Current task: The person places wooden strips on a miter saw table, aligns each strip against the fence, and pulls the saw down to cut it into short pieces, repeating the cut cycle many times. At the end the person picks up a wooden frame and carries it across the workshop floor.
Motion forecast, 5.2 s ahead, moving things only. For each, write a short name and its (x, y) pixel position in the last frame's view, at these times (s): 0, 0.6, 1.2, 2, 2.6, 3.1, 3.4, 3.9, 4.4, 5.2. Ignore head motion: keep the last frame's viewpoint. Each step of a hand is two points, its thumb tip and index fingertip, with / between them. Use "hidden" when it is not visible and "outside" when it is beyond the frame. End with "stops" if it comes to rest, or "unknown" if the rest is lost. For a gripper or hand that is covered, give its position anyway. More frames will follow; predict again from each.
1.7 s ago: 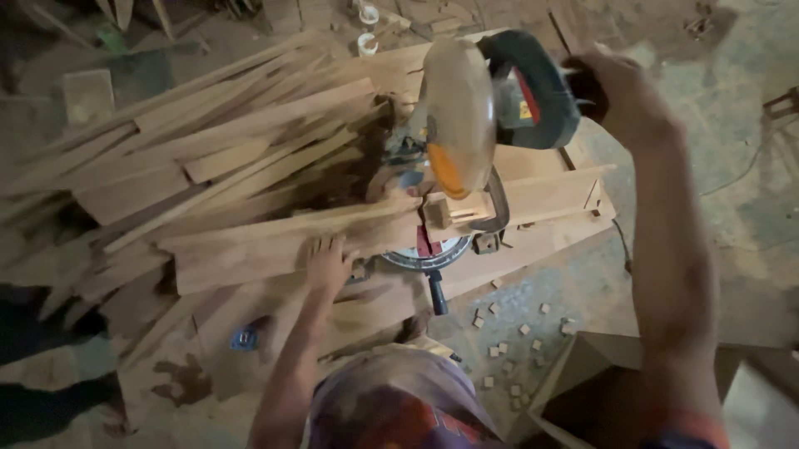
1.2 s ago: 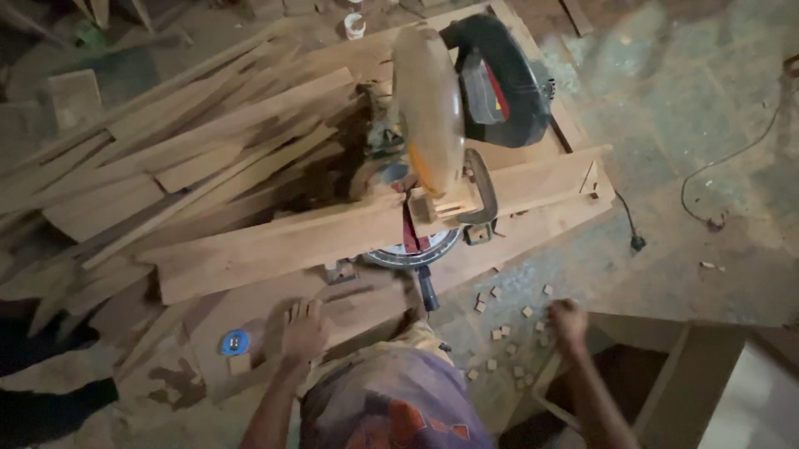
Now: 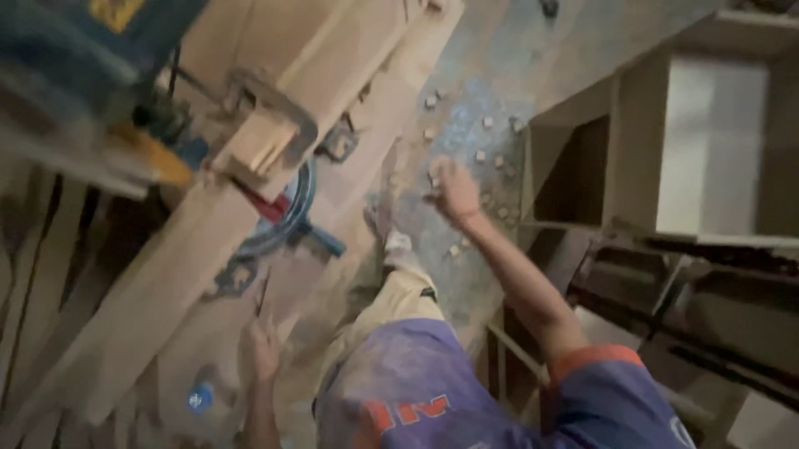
open wooden shelf frame: (674, 147) (674, 147) (674, 147) (674, 147) (674, 147) (674, 147) (674, 147) (674, 147) (761, 153) (747, 157)
left hand: (274, 325)/(257, 319) (297, 432)/(285, 419) (354, 378)/(346, 360) (361, 303)/(353, 293) (380, 268)/(375, 256) (371, 287)/(364, 279) (400, 283)/(391, 274) (671, 260)/(687, 226) (650, 255)/(678, 239) (649, 261)/(668, 253)
right hand: (425, 200)/(440, 172) (463, 359)/(474, 345) (513, 365)/(517, 363) (461, 434)/(462, 434) (456, 408)/(454, 413) (484, 376)/(488, 375) (518, 374)/(517, 376) (532, 380)/(527, 384) (494, 367)/(488, 371) (525, 358)/(518, 359)

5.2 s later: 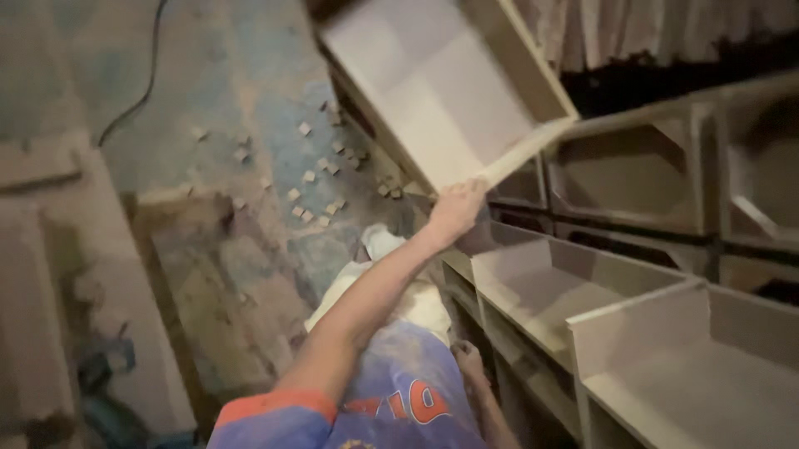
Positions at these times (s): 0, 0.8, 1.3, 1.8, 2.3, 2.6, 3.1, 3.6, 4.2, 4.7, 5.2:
open wooden shelf frame: (437, 97) (405, 84) (409, 89) (409, 86) (385, 90) (389, 84) (419, 58) (449, 59) (451, 70) (417, 87) (445, 91)
left hand: (471, 205)/(481, 185) (330, 299)/(321, 296) (298, 325)/(297, 329) (284, 314)/(285, 316) (263, 329)/(263, 333) (240, 322)/(244, 325) (254, 270)/(250, 276) (286, 152)/(279, 151) outside (311, 16)/(296, 6) (333, 10)/outside
right hand: (449, 339)/(448, 338) (518, 126)/(526, 139) (494, 143)/(519, 134) (501, 142)/(527, 132) (502, 148)/(530, 136) (509, 151)/(537, 138) (514, 162)/(539, 147) (504, 182)/(525, 177) (477, 198)/(476, 211) (475, 188)/(474, 216) (497, 211)/(488, 212)

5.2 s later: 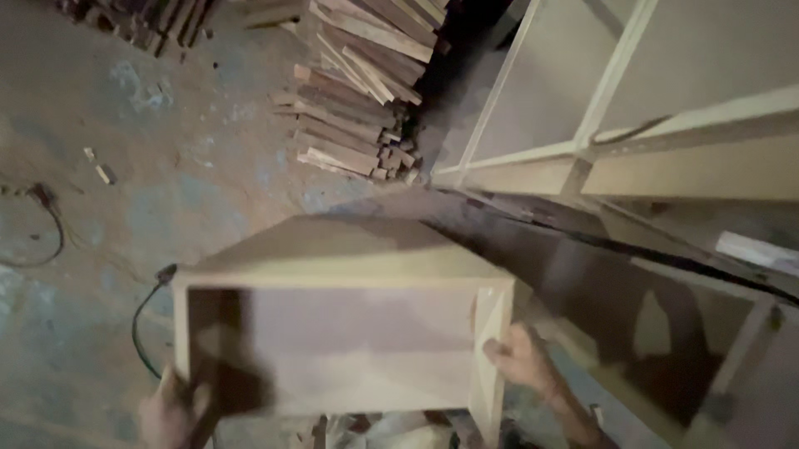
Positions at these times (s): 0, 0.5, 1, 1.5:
open wooden shelf frame: (340, 331) (440, 276) (449, 258) (459, 244)
left hand: (205, 379)/(184, 363) (302, 274)/(288, 272) (317, 240)/(305, 231) (199, 304)/(204, 295)
right hand: (488, 346)/(483, 351) (571, 310)/(562, 308) (572, 294)/(575, 292) (553, 295)/(599, 283)

